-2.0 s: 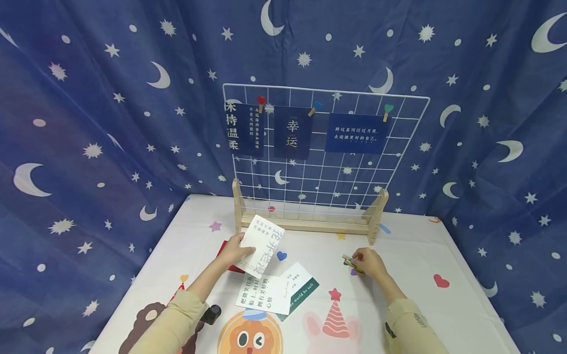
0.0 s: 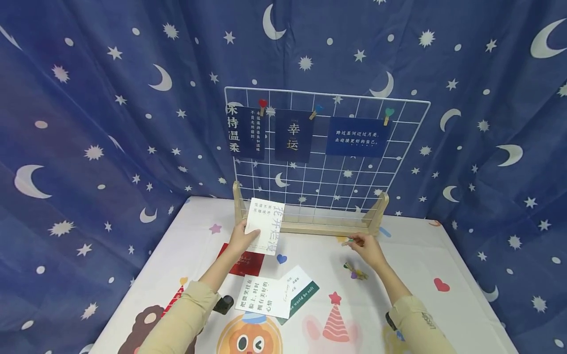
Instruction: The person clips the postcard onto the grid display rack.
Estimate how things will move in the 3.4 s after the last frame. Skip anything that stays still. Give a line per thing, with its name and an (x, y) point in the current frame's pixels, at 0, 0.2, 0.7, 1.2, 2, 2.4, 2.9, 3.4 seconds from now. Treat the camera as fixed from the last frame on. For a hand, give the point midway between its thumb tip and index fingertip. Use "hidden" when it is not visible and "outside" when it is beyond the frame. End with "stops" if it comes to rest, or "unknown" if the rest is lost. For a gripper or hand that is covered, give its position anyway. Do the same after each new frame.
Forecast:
white postcard with gray Chinese lettering: (264, 226) (263, 224) (261, 216) (260, 212) (258, 200) (259, 196) (256, 192) (254, 188)
wooden clip with green heart: (348, 242) (347, 241) (346, 239) (342, 239) (334, 227) (329, 219) (316, 209) (296, 193)
left hand: (257, 227) (256, 224) (254, 218) (254, 213) (253, 201) (252, 197) (249, 194) (247, 191)
right hand: (349, 242) (348, 240) (346, 238) (342, 236) (332, 226) (329, 217) (317, 207) (299, 192)

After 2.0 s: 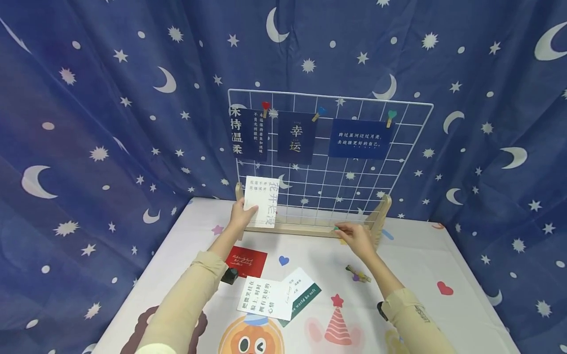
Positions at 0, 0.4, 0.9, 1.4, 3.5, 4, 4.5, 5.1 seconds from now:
white postcard with gray Chinese lettering: (260, 202) (261, 197) (258, 193) (256, 189) hidden (259, 184) stops
wooden clip with green heart: (337, 229) (331, 221) (318, 211) (299, 194) (274, 172) stops
left hand: (255, 202) (255, 198) (252, 195) (249, 192) unknown
right hand: (334, 228) (331, 219) (319, 209) (302, 194) (278, 171) (279, 170) (281, 172) (284, 179)

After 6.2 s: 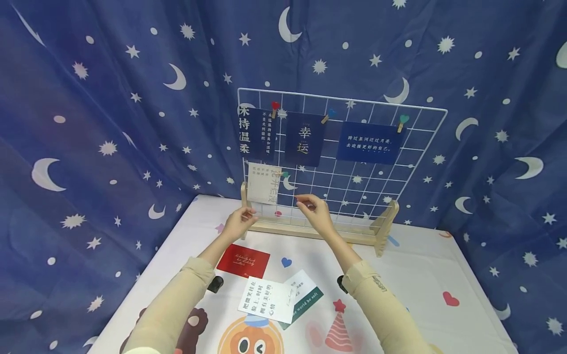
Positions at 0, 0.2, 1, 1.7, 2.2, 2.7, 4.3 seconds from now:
left hand: (255, 215) (255, 218) (259, 243) (257, 250) (254, 250) (251, 252) unknown
right hand: (297, 201) (300, 204) (323, 231) (351, 255) (369, 266) (380, 274) (368, 273)

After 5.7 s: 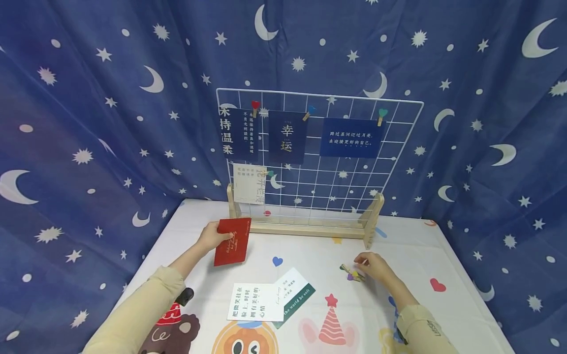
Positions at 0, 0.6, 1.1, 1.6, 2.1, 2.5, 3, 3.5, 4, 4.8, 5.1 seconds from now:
red postcard: (232, 241) (239, 236) (240, 229) (249, 236) (257, 237) (263, 237) (267, 235) (276, 229) (282, 224) (292, 211) (296, 209)
wooden clip with yellow heart: (355, 273) (356, 274) (355, 273) (356, 272) (358, 268) (359, 267) (358, 260) (352, 262) (346, 254) (337, 229) (334, 209)
left hand: (230, 232) (231, 231) (230, 232) (237, 237) (246, 238) (252, 238) (256, 235) (265, 230) (270, 225) (281, 214) (285, 210)
right hand: (355, 265) (355, 272) (354, 275) (354, 271) (356, 269) (357, 269) (356, 261) (351, 260) (347, 251) (339, 226) (337, 207)

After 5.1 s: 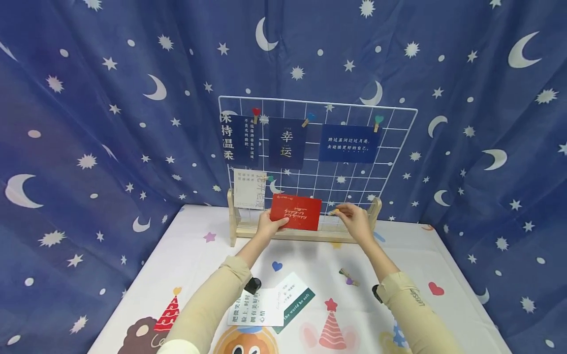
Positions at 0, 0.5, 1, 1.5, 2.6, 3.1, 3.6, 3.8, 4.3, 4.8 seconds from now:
red postcard: (295, 212) (298, 205) (297, 201) (298, 198) (293, 218) (297, 221) (297, 212) (297, 208) (298, 201) (299, 196)
wooden clip with yellow heart: (333, 212) (328, 200) (326, 190) (324, 183) (330, 184) (330, 184) (328, 183) (328, 183) (325, 183) (323, 182)
left hand: (284, 214) (287, 209) (287, 204) (288, 201) (289, 202) (293, 209) (298, 201) (300, 198) (301, 191) (303, 185)
right hand: (336, 211) (331, 198) (329, 189) (327, 181) (333, 183) (333, 182) (331, 181) (331, 180) (328, 179) (326, 180)

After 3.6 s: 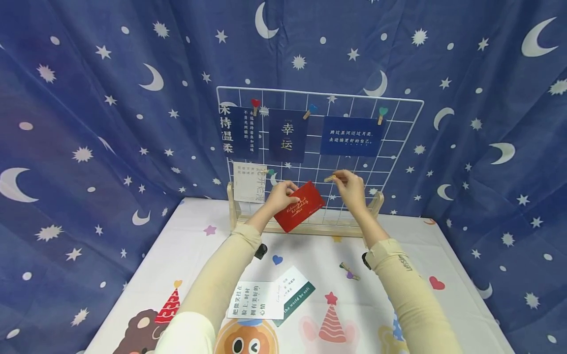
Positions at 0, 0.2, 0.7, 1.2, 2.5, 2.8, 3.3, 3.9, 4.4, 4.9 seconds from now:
red postcard: (298, 206) (298, 203) (299, 196) (300, 190) stops
left hand: (299, 195) (301, 192) (302, 185) (304, 179) (303, 175) (302, 174) (300, 176) (302, 179) (300, 188) (297, 196)
right hand: (333, 176) (333, 174) (329, 174) (327, 174) (323, 172) (323, 171) (325, 173) (328, 179) (331, 185) (332, 191)

